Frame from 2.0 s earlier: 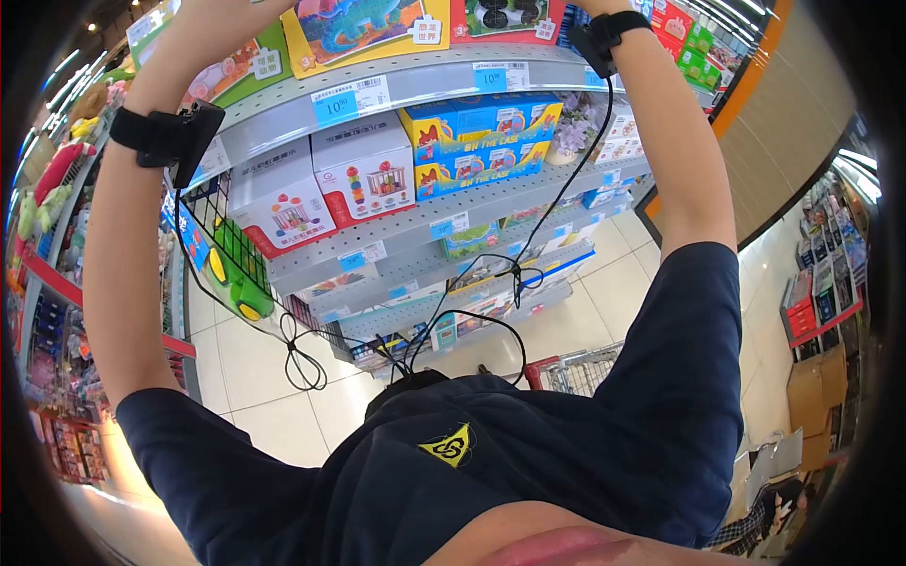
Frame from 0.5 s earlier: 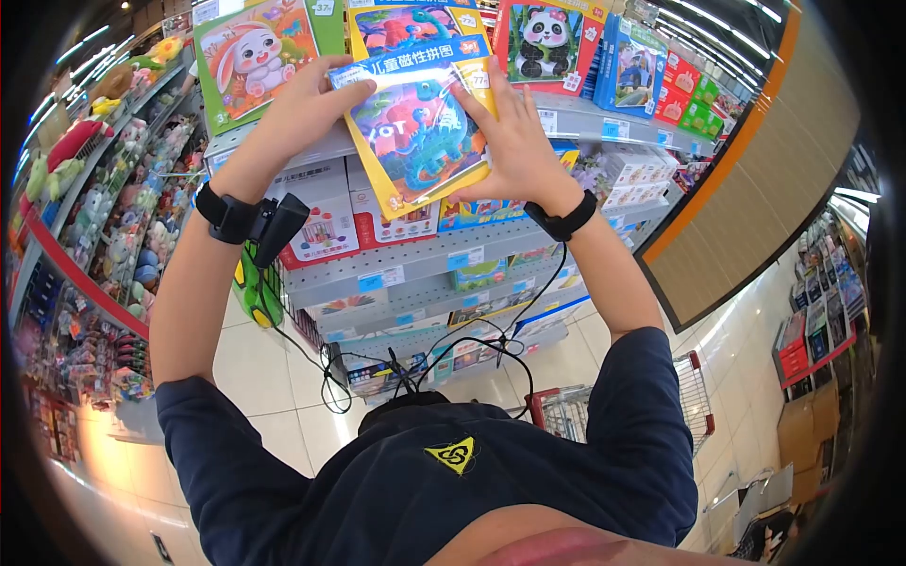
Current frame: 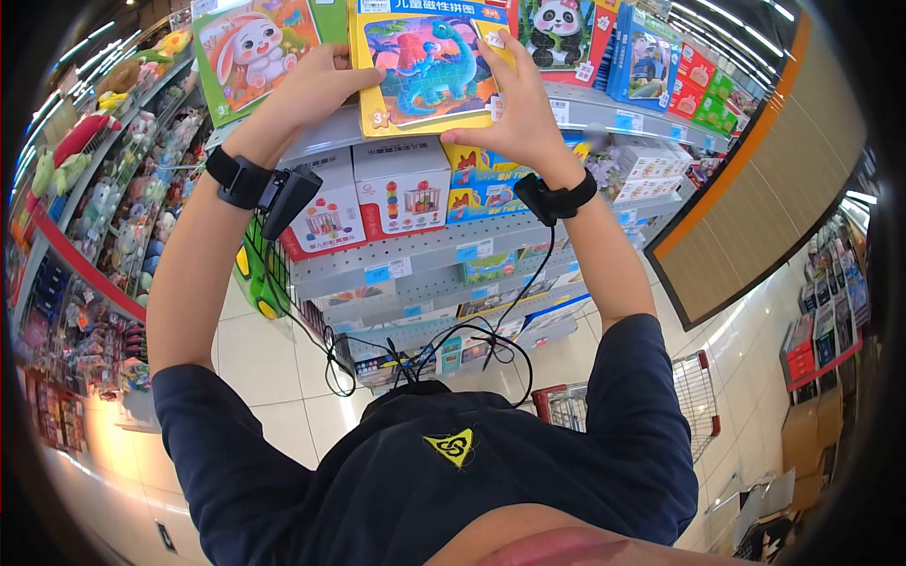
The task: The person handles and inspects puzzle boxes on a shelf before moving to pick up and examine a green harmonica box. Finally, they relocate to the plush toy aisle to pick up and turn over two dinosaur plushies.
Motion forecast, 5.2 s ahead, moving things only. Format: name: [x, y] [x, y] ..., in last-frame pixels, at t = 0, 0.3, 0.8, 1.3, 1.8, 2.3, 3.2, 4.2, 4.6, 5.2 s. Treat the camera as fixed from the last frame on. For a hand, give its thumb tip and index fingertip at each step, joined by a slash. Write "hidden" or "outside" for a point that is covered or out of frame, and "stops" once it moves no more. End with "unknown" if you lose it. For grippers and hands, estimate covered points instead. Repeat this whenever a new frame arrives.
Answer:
yellow dinosaur puzzle box: [429, 65] [435, 56] [427, 38] [424, 41] [421, 37] [419, 41] [441, 56] stops
left hand: [381, 75]/[371, 65] [383, 70]/[363, 53] [373, 39]/[359, 32] [367, 56]/[347, 45] [372, 87]/[352, 37] [371, 85]/[353, 63] [335, 79]/[321, 62] [358, 217]/[343, 181] [381, 209]/[372, 169] [393, 198]/[375, 170]
right hand: [446, 141]/[481, 46] [447, 130]/[486, 32] [448, 70]/[489, 4] [459, 77]/[473, 34] [472, 81]/[475, 45] [478, 76]/[484, 60] [577, 154]/[582, 147] [572, 252]/[565, 252] [541, 289]/[534, 290] [530, 300]/[524, 299]

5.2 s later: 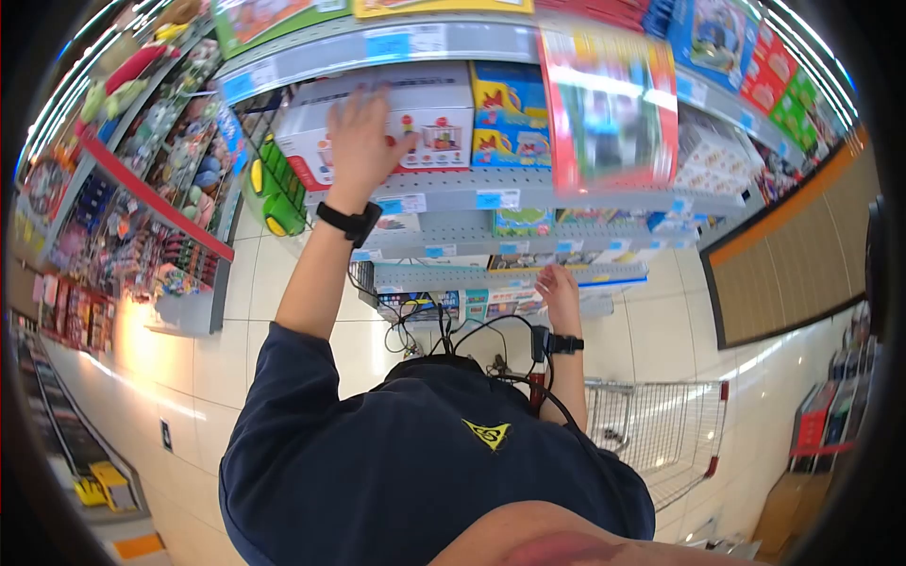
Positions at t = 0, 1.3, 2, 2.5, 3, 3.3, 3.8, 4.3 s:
red panda puzzle box: [609, 110] [552, 224] outside outside outside outside outside outside
left hand: [406, 129]/[387, 99] [516, 217]/[517, 190] unknown
right hand: [553, 267]/[547, 265] [616, 260]/[578, 231] [703, 9]/outside outside outside outside [653, 17]/[666, 10] [656, 20]/[679, 5]

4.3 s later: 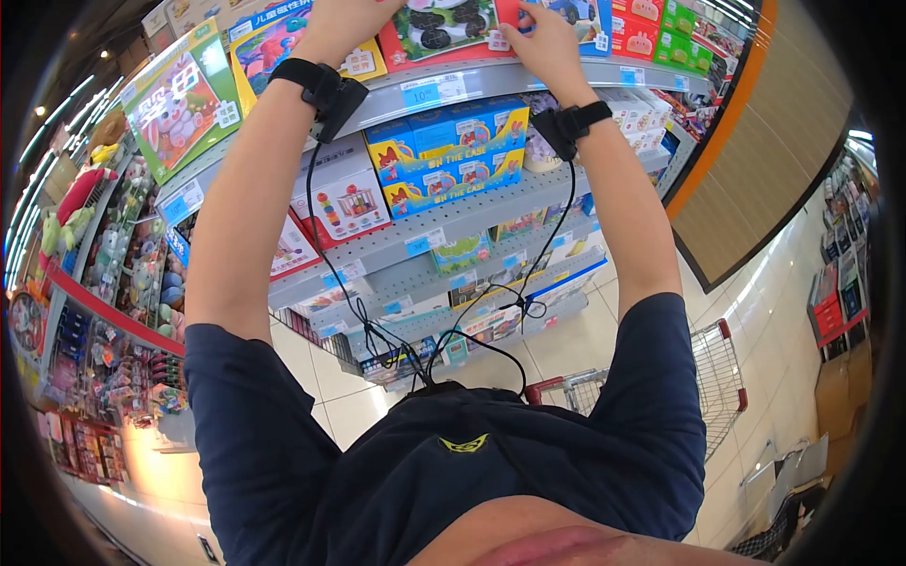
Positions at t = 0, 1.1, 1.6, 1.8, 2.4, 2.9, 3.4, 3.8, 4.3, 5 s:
left hand: outside [346, 3]/outside [329, 243]/[321, 231] [319, 248]/[312, 237] [250, 107]/[220, 95] [384, 341]/[380, 340] [410, 436]/[410, 409] [347, 443]/[350, 436] [362, 421]/[364, 420] [514, 375]/[512, 358]
right hand: [502, 27]/[519, 2] [523, 61]/[537, 40] [596, 177]/[598, 172] [582, 230]/[582, 228] [551, 275]/[550, 274] [585, 286]/[579, 290] [378, 371]/[379, 375] [457, 395]/[455, 393] [566, 374]/[558, 377] [626, 336]/[631, 337]

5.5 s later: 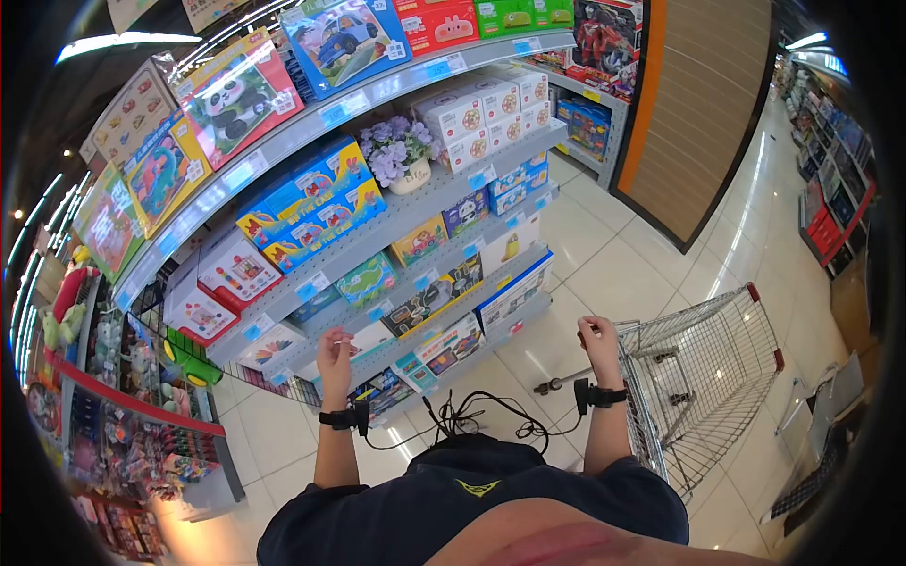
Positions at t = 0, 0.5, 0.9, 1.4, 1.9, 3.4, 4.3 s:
green dinosaur harmonica box: [553, 11] [553, 11] [553, 11] [552, 11] [546, 13] [557, 6] outside
left hand: [345, 338]/[341, 329] [344, 269]/[343, 264] [354, 264]/[354, 263] [381, 242]/[380, 240] [453, 185]/[451, 186] [543, 159]/[541, 160] [542, 167]/[541, 167]
right hand: [581, 321]/[582, 321] [590, 311]/[593, 317] [567, 76]/[564, 70] [550, 8]/outside [546, 26]/outside [564, 5]/outside outside

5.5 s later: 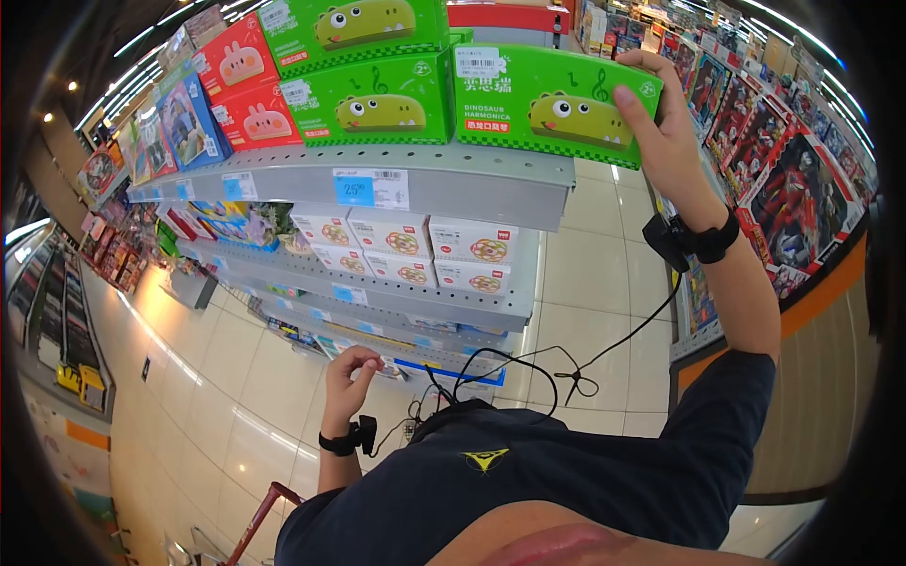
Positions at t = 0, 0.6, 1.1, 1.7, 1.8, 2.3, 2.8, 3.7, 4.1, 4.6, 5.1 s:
green dinosaur harmonica box: [555, 106] [548, 109] [549, 110] [549, 110] [549, 110] [549, 110] [551, 106] [538, 116] stops
green dinosaur harmonica box: [462, 37] [462, 37] [462, 37] [528, 42] [551, 45] [553, 49] [549, 47] hidden hidden hidden hidden
left hand: [374, 360]/[376, 358] [378, 364]/[379, 362] [397, 368]/[398, 367] [390, 370]/[390, 366] [389, 370]/[390, 367] [390, 375]/[391, 372] [388, 380]/[387, 375] [361, 398]/[363, 397] [372, 395]/[372, 393] [313, 286]/[296, 270] [324, 257]/[301, 232]
right hand: [614, 89]/[618, 61] [672, 73]/[613, 40] [488, 59]/[448, 13] [584, 59]/[566, 33] [610, 63]/[592, 40] [649, 54]/[597, 42] [616, 127]/[610, 42] [716, 228]/[693, 208] [577, 297]/[571, 299] [512, 287]/[523, 256] [478, 266]/[505, 238]

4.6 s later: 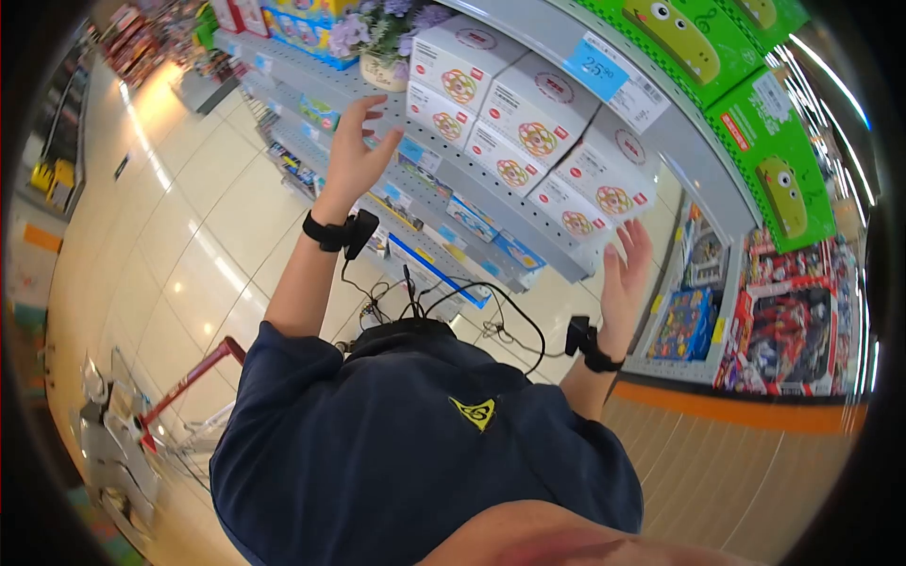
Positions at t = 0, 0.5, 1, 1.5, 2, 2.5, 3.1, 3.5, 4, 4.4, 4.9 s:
left hand: [398, 129]/[385, 101] [425, 103]/[409, 63] [425, 106]/[414, 66] [417, 98]/[415, 66] [393, 115]/[387, 89] [435, 209]/[439, 187] [454, 204]/[454, 191] [445, 204]/[447, 193] [336, 190]/[334, 192] [306, 174]/[304, 182] [270, 142]/[269, 148]
right hand: [610, 247]/[631, 225] [590, 207]/[624, 198] [585, 205]/[616, 201] [584, 205]/[622, 203] [522, 215]/[543, 199] [489, 248]/[505, 241] [486, 233]/[498, 243] [485, 235]/[495, 245] [457, 247]/[457, 243] [421, 218]/[423, 215] [363, 184]/[366, 182]

